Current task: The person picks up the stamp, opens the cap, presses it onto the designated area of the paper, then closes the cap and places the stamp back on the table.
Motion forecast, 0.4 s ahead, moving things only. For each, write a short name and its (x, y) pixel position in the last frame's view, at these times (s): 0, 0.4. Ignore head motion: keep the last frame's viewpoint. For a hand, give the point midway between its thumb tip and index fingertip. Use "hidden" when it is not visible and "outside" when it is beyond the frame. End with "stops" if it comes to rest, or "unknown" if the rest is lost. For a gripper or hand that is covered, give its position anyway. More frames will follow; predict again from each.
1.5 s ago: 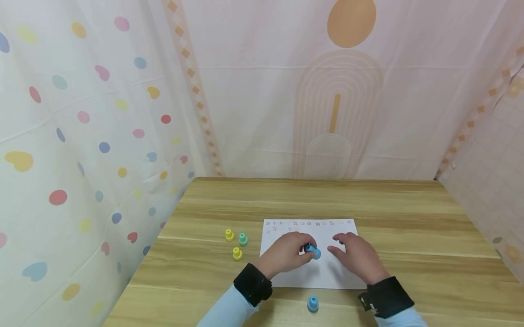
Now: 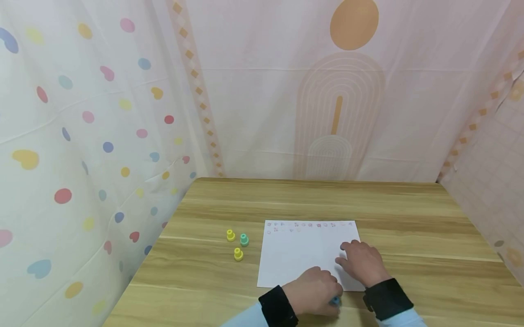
left hand: (324, 303) (322, 282)

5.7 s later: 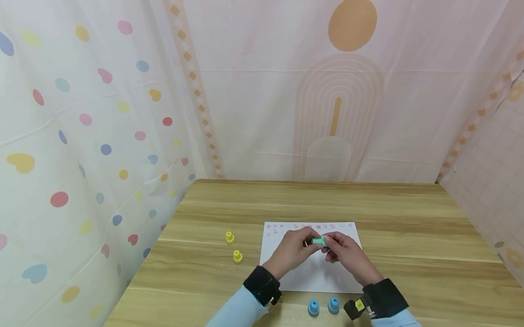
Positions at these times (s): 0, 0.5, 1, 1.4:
green stamp: (318, 242) (319, 240) (310, 228) (306, 225)
left hand: (308, 242) (307, 240) (300, 229) (297, 225)

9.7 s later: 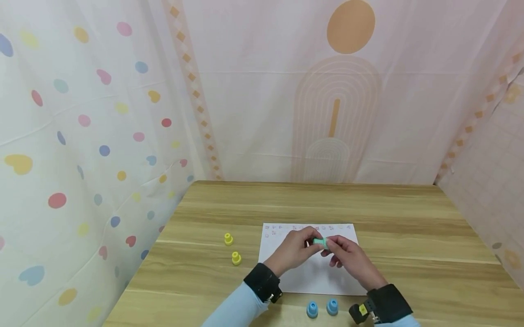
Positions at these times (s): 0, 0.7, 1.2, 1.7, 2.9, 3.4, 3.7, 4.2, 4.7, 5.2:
green stamp: (320, 243) (311, 240) (304, 250) (297, 275) (295, 304) stops
yellow stamp: (236, 258) (236, 258) (236, 258) (236, 258) (236, 258) (236, 258) (236, 258) (236, 258) (236, 258) (246, 253)
left hand: (310, 243) (301, 241) (295, 251) (287, 280) (286, 295) (273, 267) (261, 256) (235, 244) (228, 250) (224, 253)
right hand: (312, 240) (316, 244) (324, 258) (325, 261) stops

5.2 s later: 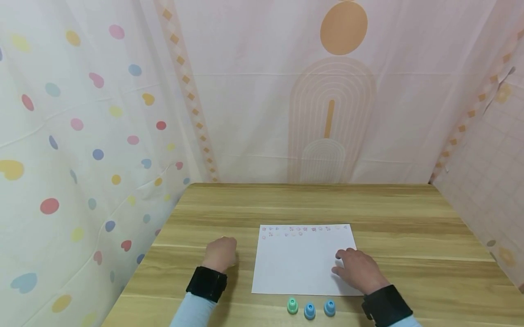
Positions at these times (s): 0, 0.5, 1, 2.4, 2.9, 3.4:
yellow stamp: (242, 255) (251, 250) (260, 244) (316, 243) (315, 244) (316, 240)
left hand: (220, 255) (226, 251) (251, 244) (304, 243) (307, 246) (305, 241)
right hand: (322, 264) (322, 262) (320, 257) (311, 239) (307, 239) (314, 235)

